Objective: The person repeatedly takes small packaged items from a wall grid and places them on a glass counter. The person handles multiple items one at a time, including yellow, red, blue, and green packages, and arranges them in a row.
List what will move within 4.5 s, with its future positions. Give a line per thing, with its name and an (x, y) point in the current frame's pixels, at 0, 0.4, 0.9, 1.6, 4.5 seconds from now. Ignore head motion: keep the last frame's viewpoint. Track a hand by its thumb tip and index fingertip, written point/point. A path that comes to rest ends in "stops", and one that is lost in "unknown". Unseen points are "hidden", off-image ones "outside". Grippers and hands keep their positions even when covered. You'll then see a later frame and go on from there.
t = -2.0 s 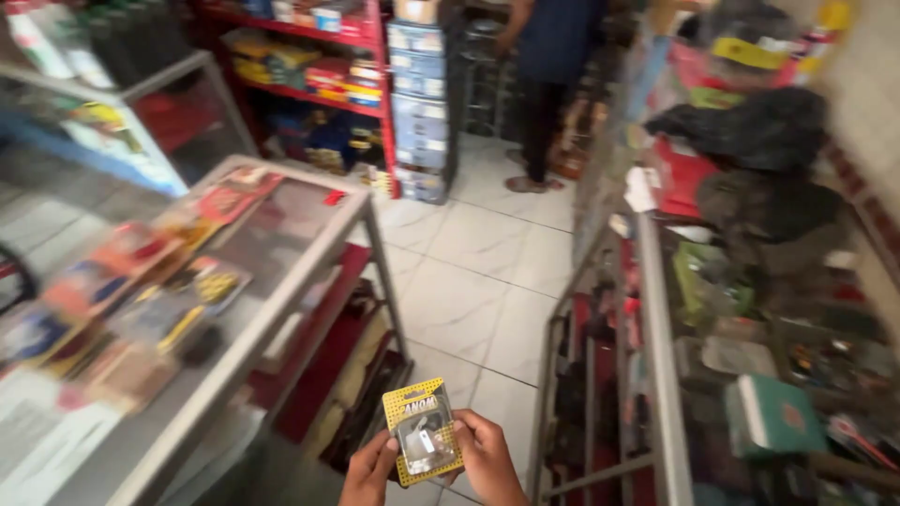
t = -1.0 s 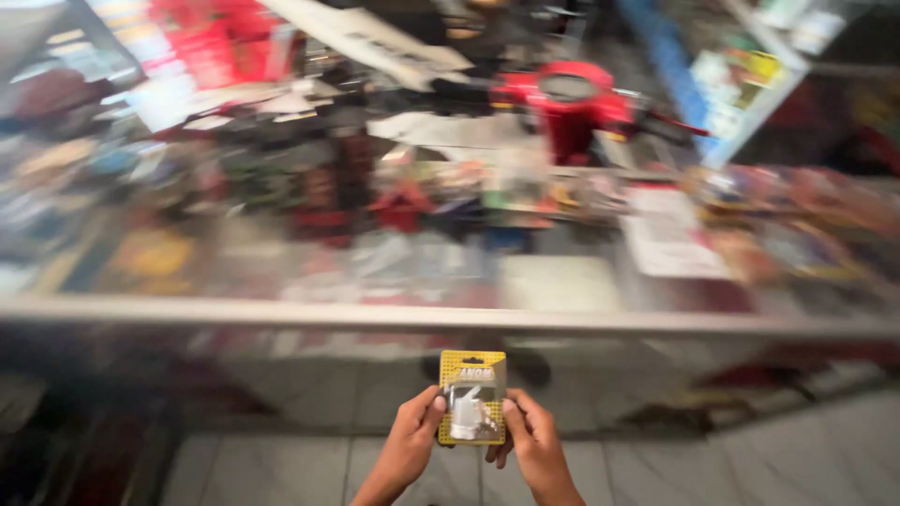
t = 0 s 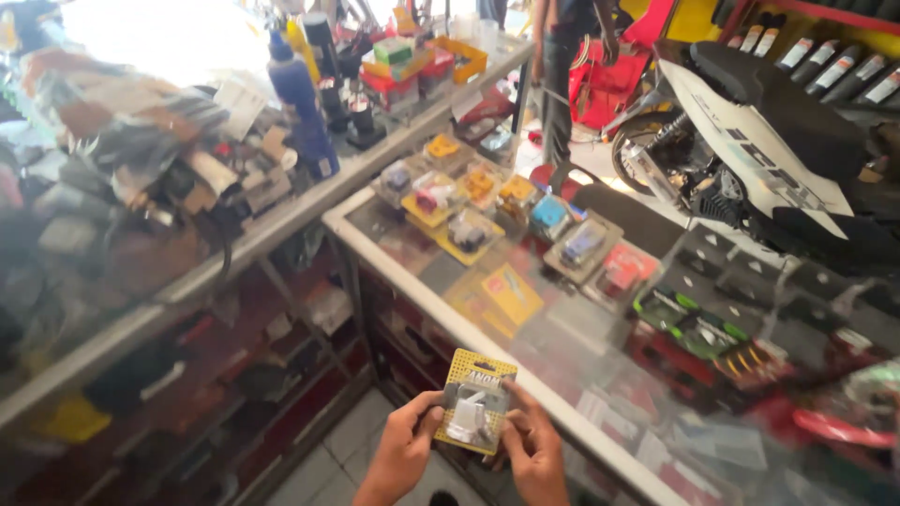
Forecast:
yellow blister pack with silver part: (475, 402) (458, 344) (486, 261) (488, 252) hidden
left hand: (441, 409)/(451, 401) (429, 348)/(440, 345) (420, 230)/(426, 218) (447, 226)/(455, 207) outside
right hand: (502, 424)/(511, 379) (449, 381)/(480, 320) (469, 282)/(508, 260) (471, 270)/(517, 244) outside

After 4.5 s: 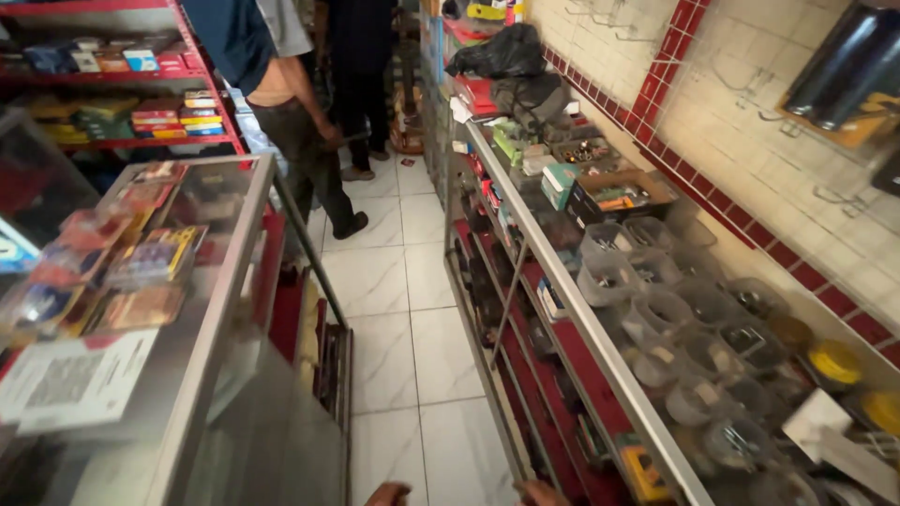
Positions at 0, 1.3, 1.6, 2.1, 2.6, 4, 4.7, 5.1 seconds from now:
beige blister pack with red part: hidden outside outside outside outside outside (532, 168) (470, 205)
left hand: (407, 494)/(411, 483) (487, 240)/(489, 235) (506, 170)/(511, 164) (554, 40)/(561, 38) outside outside (515, 149)/(527, 150) (453, 173)/(457, 167)
right hand: (510, 496)/(509, 488) (538, 240)/(541, 235) (557, 175)/(564, 163) (607, 44)/(618, 33) outside outside (534, 168)/(540, 167) (488, 213)/(486, 212)

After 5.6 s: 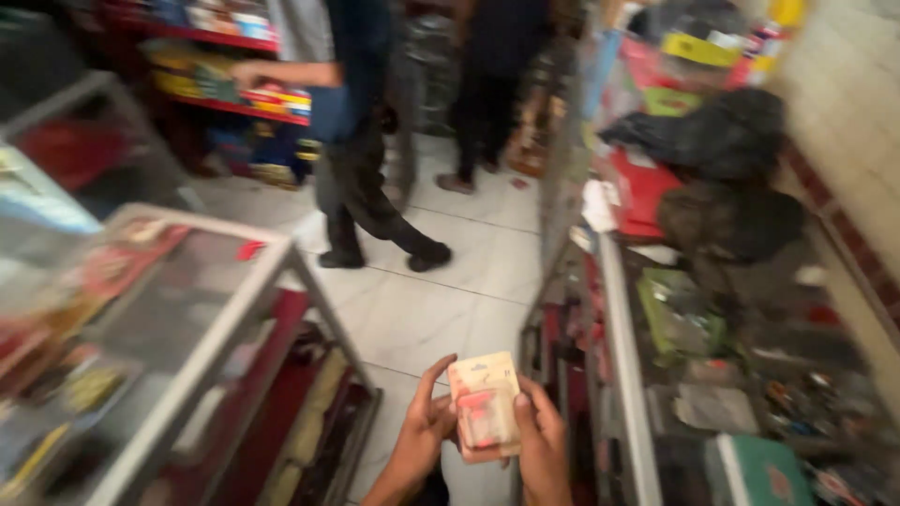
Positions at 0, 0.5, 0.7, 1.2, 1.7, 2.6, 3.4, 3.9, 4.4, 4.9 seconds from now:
beige blister pack with red part: (487, 406) (322, 498) outside outside hidden hidden hidden hidden hidden hidden
left hand: (460, 403)/(452, 359) outside/(253, 493) outside outside unknown
right hand: (521, 395)/(508, 378) outside outside outside unknown

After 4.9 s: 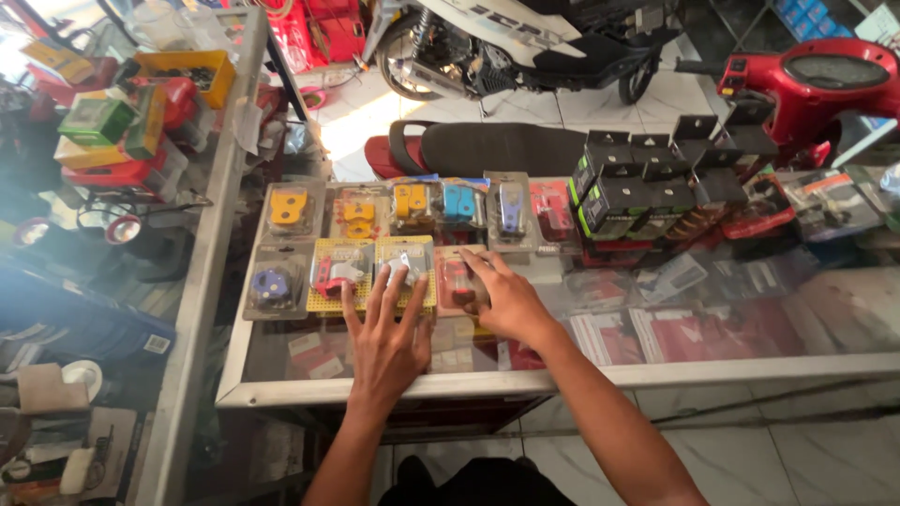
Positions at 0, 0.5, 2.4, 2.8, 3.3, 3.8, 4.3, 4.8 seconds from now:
left hand: (425, 318)/(425, 279) (415, 317)/(427, 269) outside outside outside outside unknown
right hand: (473, 311)/(460, 247) (468, 309)/(464, 254) outside outside outside outside unknown

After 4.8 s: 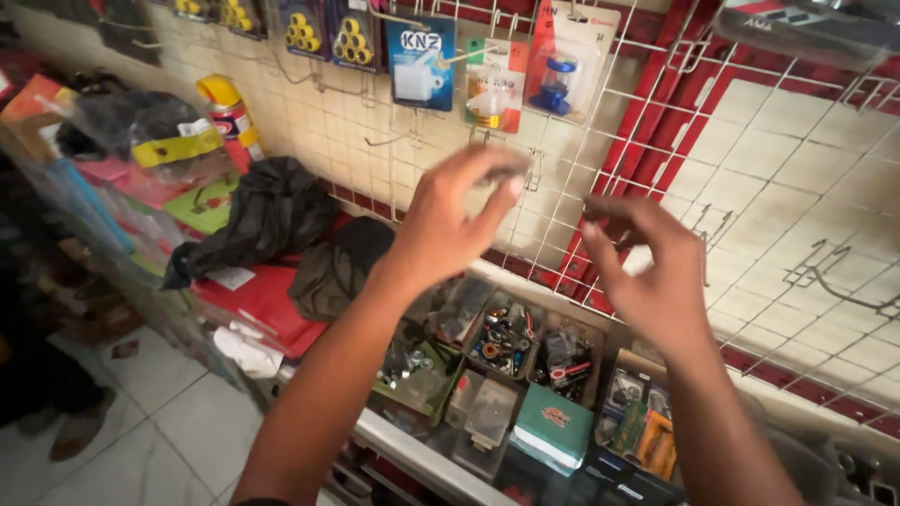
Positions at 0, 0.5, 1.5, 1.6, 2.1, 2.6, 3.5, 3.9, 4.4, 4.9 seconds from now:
beige blister pack with blue part: (567, 66) (567, 66) (573, 65) (567, 66) (570, 28) (563, 16) (468, 359) (443, 452) outside outside
left hand: (519, 184)/(525, 163) outside unknown
right hand: (586, 233)/(589, 205) (555, 126)/(618, 74) (571, 80)/(597, 64) (569, 81)/(592, 64) (578, 44)/(598, 35) (620, 23)/(605, 2) (503, 377)/(482, 374) (477, 452)/(457, 460) outside outside

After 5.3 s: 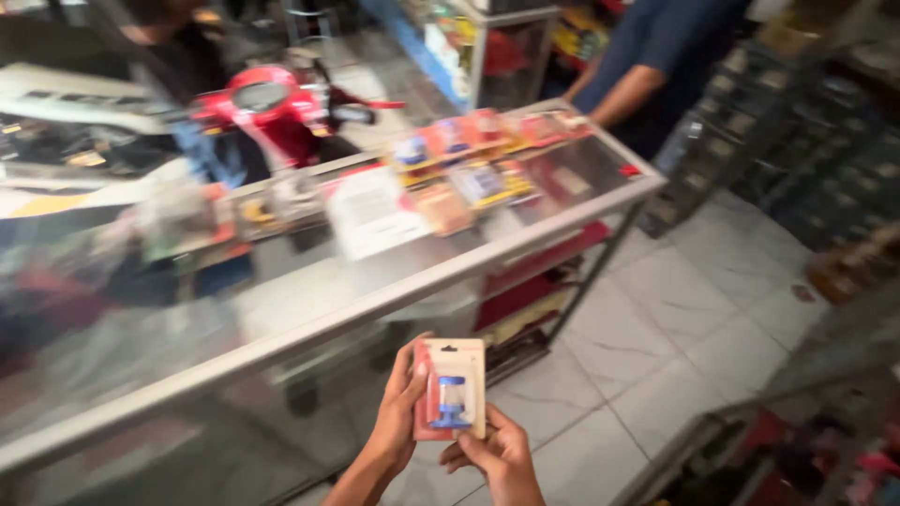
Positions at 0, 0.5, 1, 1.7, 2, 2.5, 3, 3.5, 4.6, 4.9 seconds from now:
beige blister pack with blue part: (450, 389) outside outside outside outside outside outside outside outside outside
left hand: (423, 364)/(432, 339) outside/(169, 486) outside outside outside outside outside outside outside outside
right hand: (464, 433)/(455, 407) outside outside outside outside outside outside outside outside outside

